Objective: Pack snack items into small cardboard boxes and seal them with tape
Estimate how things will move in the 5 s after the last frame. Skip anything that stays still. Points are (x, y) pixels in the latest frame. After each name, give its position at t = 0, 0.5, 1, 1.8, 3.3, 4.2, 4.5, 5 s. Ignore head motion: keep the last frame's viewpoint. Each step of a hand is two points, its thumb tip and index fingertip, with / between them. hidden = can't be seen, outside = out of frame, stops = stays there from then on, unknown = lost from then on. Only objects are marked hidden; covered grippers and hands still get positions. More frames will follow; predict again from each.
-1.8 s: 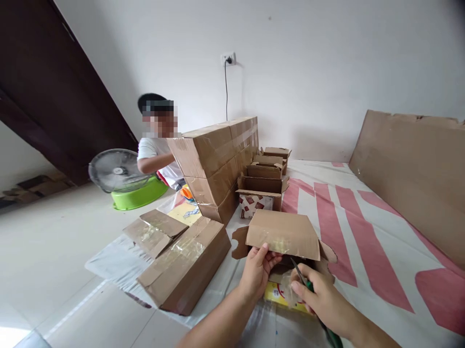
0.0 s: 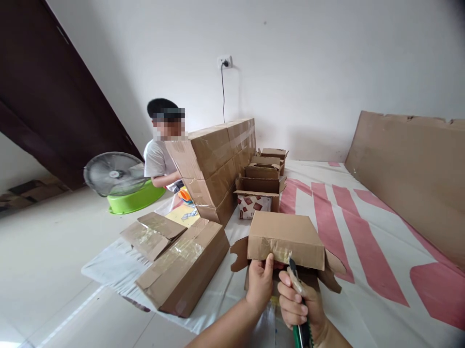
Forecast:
small cardboard box with curved side flaps: (286, 249) (283, 248) (282, 248) (288, 252) (290, 253) (294, 256) (294, 255) (287, 259)
green utility knife: (300, 309) (323, 275) (324, 270) (303, 258) (310, 264) (300, 259) (302, 255) (341, 224)
left hand: (274, 252)/(275, 259) (271, 248)/(273, 249) (272, 249)/(274, 254) (276, 250)/(275, 260) (276, 251)/(277, 250) (276, 251)/(276, 249) (278, 253)/(279, 250) (266, 248)/(265, 248)
right hand: (295, 279)/(290, 286) (320, 269)/(307, 268) (312, 269)/(288, 260) (289, 271)/(290, 276) (289, 278)/(292, 281) (286, 265)/(292, 263) (293, 251)/(293, 253) (325, 216)/(328, 218)

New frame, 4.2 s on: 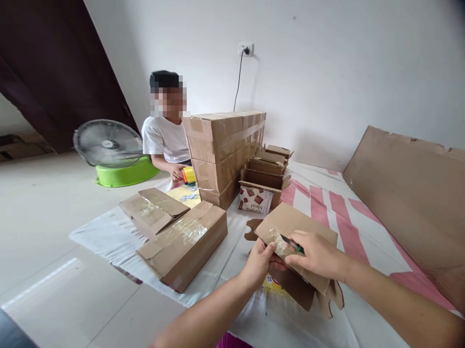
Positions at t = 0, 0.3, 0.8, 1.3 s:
small cardboard box with curved side flaps: (296, 247) (296, 246) (289, 249) (280, 219)
green utility knife: (302, 250) (302, 247) (341, 224) (367, 263)
left hand: (280, 240)/(277, 239) (283, 242)/(280, 240) (271, 236)/(267, 237) (277, 200)/(272, 194)
right hand: (288, 254)/(294, 253) (294, 243)/(293, 244) (327, 215)/(329, 217) (348, 237)/(348, 241)

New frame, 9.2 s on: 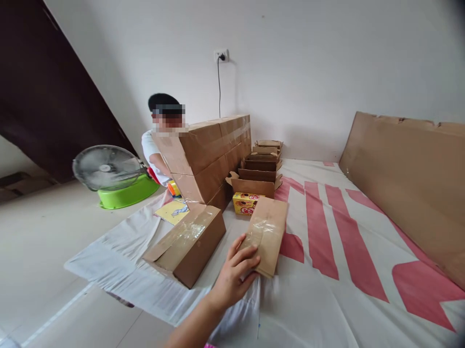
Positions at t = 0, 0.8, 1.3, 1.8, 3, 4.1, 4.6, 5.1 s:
green utility knife: hidden hidden (334, 274) (328, 254) (369, 299) (366, 332) hidden hidden
small taped cardboard box: (265, 235) (297, 248) (305, 274) (304, 273) (312, 273) (314, 284) (318, 279) (310, 281)
left hand: (253, 268)/(259, 259) (276, 275)/(262, 227) (283, 298)/(284, 268) (282, 294)/(283, 268) (286, 297)/(279, 257) (276, 286)/(285, 279) (272, 271)/(274, 252) (268, 269)/(268, 251)

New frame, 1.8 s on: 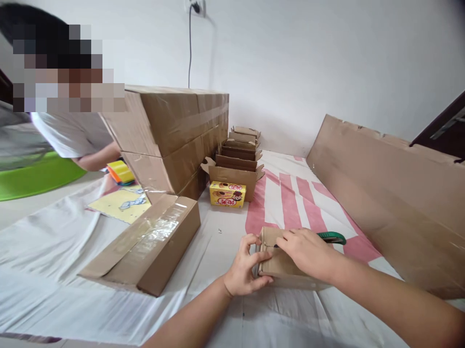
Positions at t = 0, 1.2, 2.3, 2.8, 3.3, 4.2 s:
green utility knife: (316, 240) (342, 272) (340, 298) hidden hidden (357, 307)
small taped cardboard box: (291, 259) (297, 258) (298, 267) (299, 261) (292, 264) (274, 263)
left hand: (271, 282)/(272, 257) (274, 283)/(268, 247) (266, 275)/(274, 268) (255, 260)/(257, 242) (260, 261)/(257, 243) (239, 255)/(242, 226)
right hand: (289, 246)/(284, 251) (326, 280)/(320, 257) (326, 298)/(329, 296) unknown

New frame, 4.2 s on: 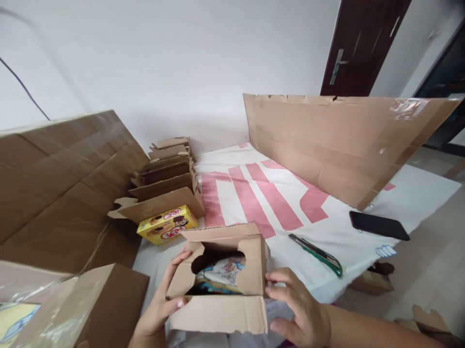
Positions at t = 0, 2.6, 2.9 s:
small taped cardboard box: (220, 279) (228, 277) (231, 284)
small blue and white sticker: (385, 251) (379, 241) (323, 247)
left hand: (183, 296)/(188, 256) (193, 288)/(195, 255) (169, 297)/(179, 258)
right hand: (275, 326)/(267, 294) (384, 233)/(397, 234) (323, 233)/(329, 225)

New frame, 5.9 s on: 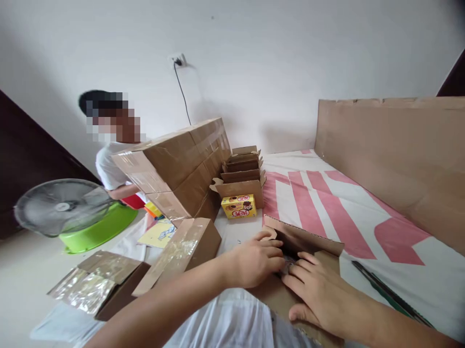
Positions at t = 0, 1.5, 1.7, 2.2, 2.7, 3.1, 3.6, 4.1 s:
small taped cardboard box: (302, 276) (304, 280) (304, 283) (303, 281) (253, 221) (251, 220) (254, 222) (246, 219)
blue snack bag: hidden (289, 278) (290, 281) (289, 278) (329, 179) (323, 180) (367, 179) (327, 202)
right hand: (286, 312)/(289, 289) (311, 288)/(308, 276) (322, 291)/(315, 284) (315, 271)/(310, 276) (379, 187)/(372, 186) (366, 176)/(361, 180) (413, 172)/(409, 176) (355, 193)/(352, 198)

